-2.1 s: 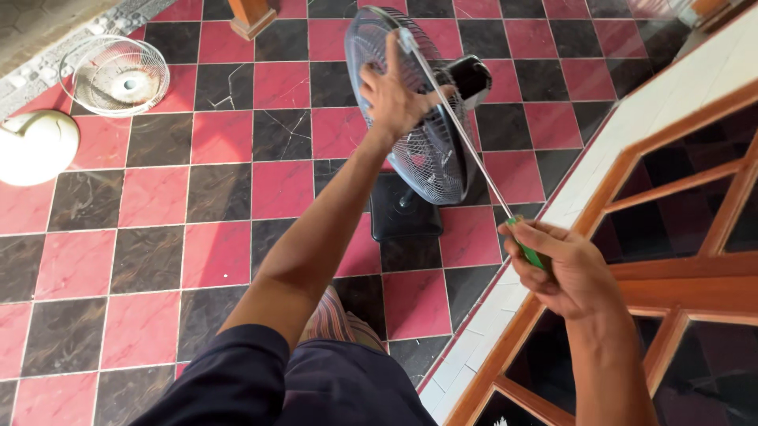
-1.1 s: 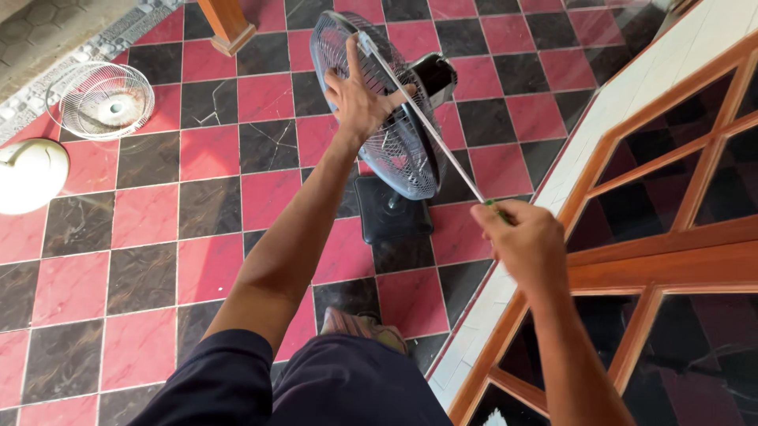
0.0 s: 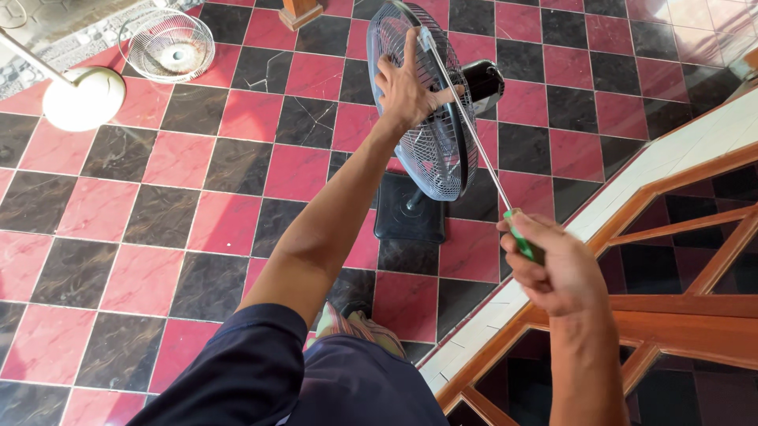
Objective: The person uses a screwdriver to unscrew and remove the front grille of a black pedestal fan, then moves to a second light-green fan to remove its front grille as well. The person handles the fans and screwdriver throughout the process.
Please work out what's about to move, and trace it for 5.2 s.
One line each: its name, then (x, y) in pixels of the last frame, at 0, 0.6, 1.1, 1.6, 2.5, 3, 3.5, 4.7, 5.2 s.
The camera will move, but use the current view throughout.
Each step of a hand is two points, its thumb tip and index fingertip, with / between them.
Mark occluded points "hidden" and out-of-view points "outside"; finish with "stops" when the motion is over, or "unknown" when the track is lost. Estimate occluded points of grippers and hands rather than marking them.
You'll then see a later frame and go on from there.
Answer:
green-handled long screwdriver: (483, 154) (491, 161) (495, 156) (500, 148) (521, 157) (537, 157) (534, 152) (504, 140) (494, 134)
left hand: (465, 100)/(415, 32) (468, 101)/(416, 32) (473, 97)/(418, 29) (471, 101)/(422, 34) (481, 103)/(429, 37) (480, 101)/(431, 33) (481, 100)/(434, 32) (468, 96)/(416, 27) (460, 92)/(408, 25)
right hand: (522, 215)/(512, 223) (547, 204)/(522, 222) (540, 205)/(522, 226) (531, 216)/(540, 221) (557, 221)/(571, 212) (590, 223)/(583, 227) (593, 213)/(576, 223) (544, 212)/(557, 209) (532, 204)/(543, 208)

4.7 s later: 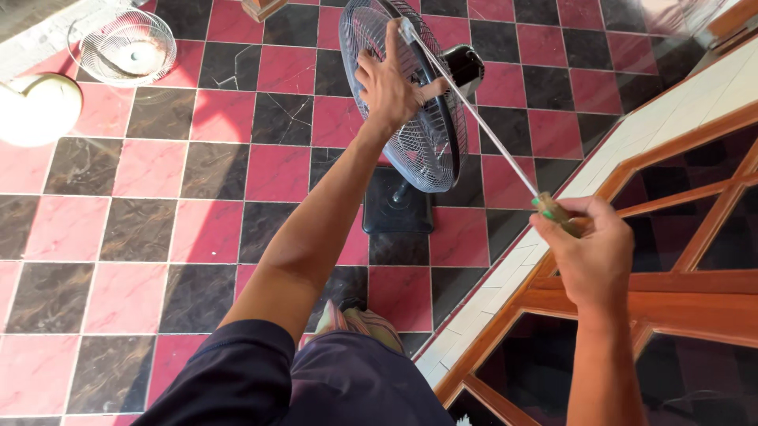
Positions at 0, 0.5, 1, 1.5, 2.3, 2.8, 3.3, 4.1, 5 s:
green-handled long screwdriver: (495, 140) (485, 135) (481, 140) (474, 142) (485, 137) (483, 143) (477, 136) (472, 144) (477, 133)
right hand: (540, 212)/(551, 207) (528, 205)/(538, 207) (522, 205)/(526, 217) (514, 207)/(509, 213) (520, 214)/(527, 212) (521, 209)/(520, 215) (521, 194)/(506, 213) (515, 203)/(508, 217) (512, 206)/(521, 214)

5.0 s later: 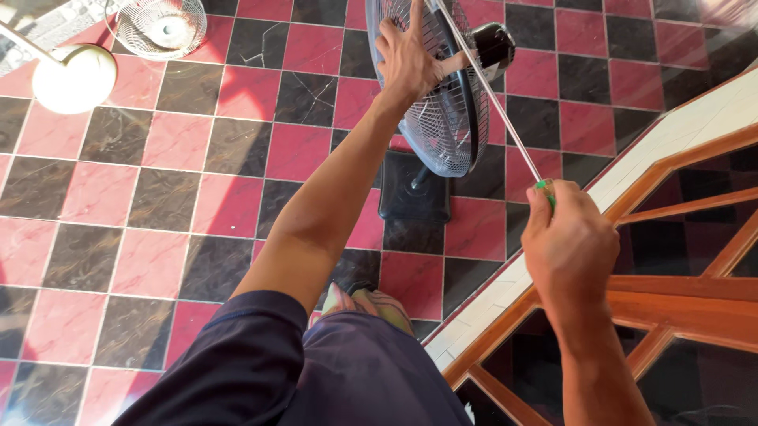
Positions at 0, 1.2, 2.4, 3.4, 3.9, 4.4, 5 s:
green-handled long screwdriver: (500, 111) (506, 127) (500, 118) (458, 154) (420, 143) (470, 36) (475, 21)
black pedestal fan: (434, 95) (434, 95) (434, 95) (416, 85) (411, 81) (409, 65) (415, 60)
left hand: (473, 66)/outside (479, 68)/outside (473, 70)/outside (434, 96)/(416, 21) (394, 80)/(412, 25) (380, 63)/(406, 20) (382, 52)/(411, 27)
right hand: (531, 190)/(540, 200) (541, 187)/(530, 205) (546, 168)/(523, 204) (407, 227)/(405, 232) (363, 197)/(364, 203) (408, 68)/(416, 69) (425, 43)/(437, 45)

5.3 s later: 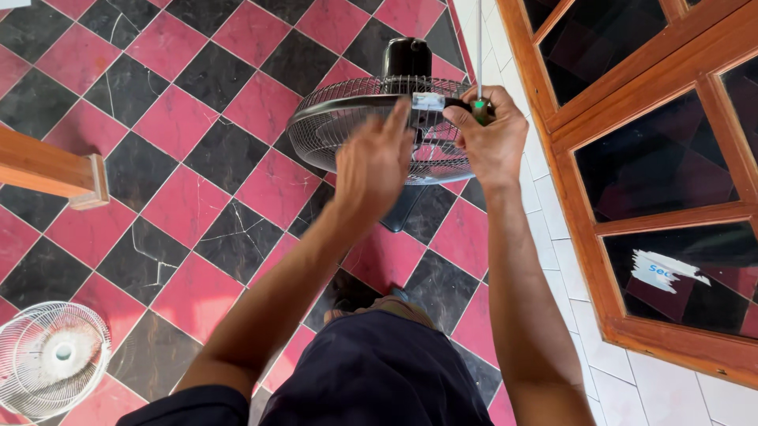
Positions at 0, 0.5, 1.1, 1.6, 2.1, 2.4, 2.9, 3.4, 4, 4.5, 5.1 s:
green-handled long screwdriver: (480, 53) (472, 41) (485, 51) (490, 29) (492, 12) (533, 19) (518, 102) (371, 227) (305, 314) (295, 343) (306, 307)
black pedestal fan: (403, 128) (399, 129) (400, 127) (406, 113) (415, 99) (418, 103) (414, 120) (416, 130) stops
left hand: (410, 138)/(405, 105) (412, 103)/(412, 84) (401, 110)/(385, 60) (389, 49)/(376, 30) (381, 10)/(369, 35) (420, 20)/(403, 27) (395, 76)/(373, 43) (393, 291)/(400, 289) (323, 365)/(332, 338) (310, 394)/(315, 358) (325, 350)/(334, 333)
right hand: (445, 109)/(462, 104) (445, 101)/(466, 93) (450, 88)/(476, 76) (460, 46)/(491, 38) (479, 3)/(498, 3) (500, 22)/(512, 22) (493, 151)/(495, 152) (385, 309)/(384, 295) (479, 389)/(468, 327) (452, 421)/(449, 359) (415, 352)/(413, 321)

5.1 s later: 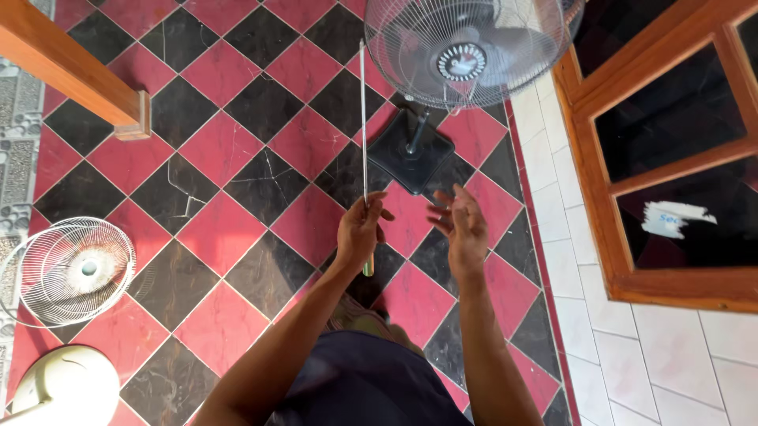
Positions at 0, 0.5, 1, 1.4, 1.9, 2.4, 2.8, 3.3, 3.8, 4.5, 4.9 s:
green-handled long screwdriver: (365, 160) (331, 73) outside outside outside outside outside outside outside outside outside
black pedestal fan: (462, 47) (462, 47) (462, 47) (462, 47) (468, 58) (457, 69) (456, 78) (453, 45) outside outside outside
left hand: (377, 199)/(384, 192) (339, 106)/(350, 111) (352, 10)/(359, 20) outside outside outside outside/(477, 4) outside outside outside outside
right hand: (459, 202)/(456, 186) (393, 132)/(388, 130) (349, 49)/(355, 51) (379, 42)/(382, 57) (417, 102)/(411, 104) (440, 111)/(437, 107) (444, 118)/(444, 120) (441, 93)/(441, 97) (454, 4)/(452, 10) outside outside

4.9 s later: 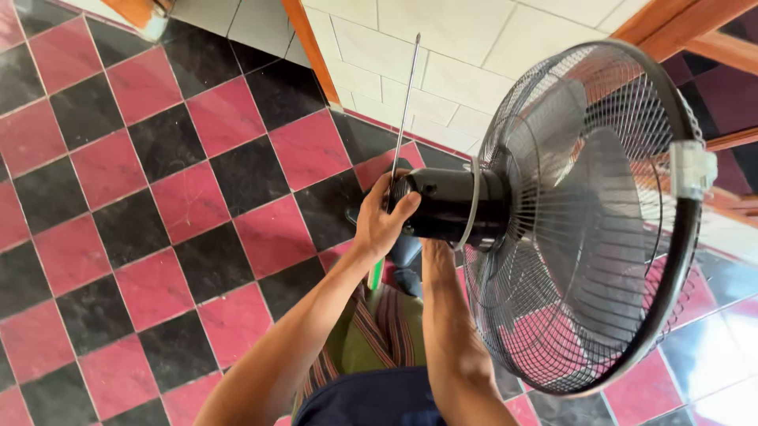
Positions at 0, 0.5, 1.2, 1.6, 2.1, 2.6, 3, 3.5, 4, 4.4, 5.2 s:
green-handled long screwdriver: (397, 160) (372, 132) (331, 225) (338, 311) outside outside outside outside outside outside outside
black pedestal fan: (539, 213) (506, 202) (469, 192) (434, 150) (434, 150) (434, 150) hidden hidden hidden hidden hidden
left hand: (418, 194)/(409, 174) (378, 166)/(380, 149) (356, 188)/(351, 164) (351, 304)/(354, 313) outside outside outside outside outside outside outside
right hand: (451, 185)/(434, 178) (439, 180)/(425, 169) (430, 242)/(413, 236) (431, 371)/(428, 354) outside outside outside outside outside outside outside

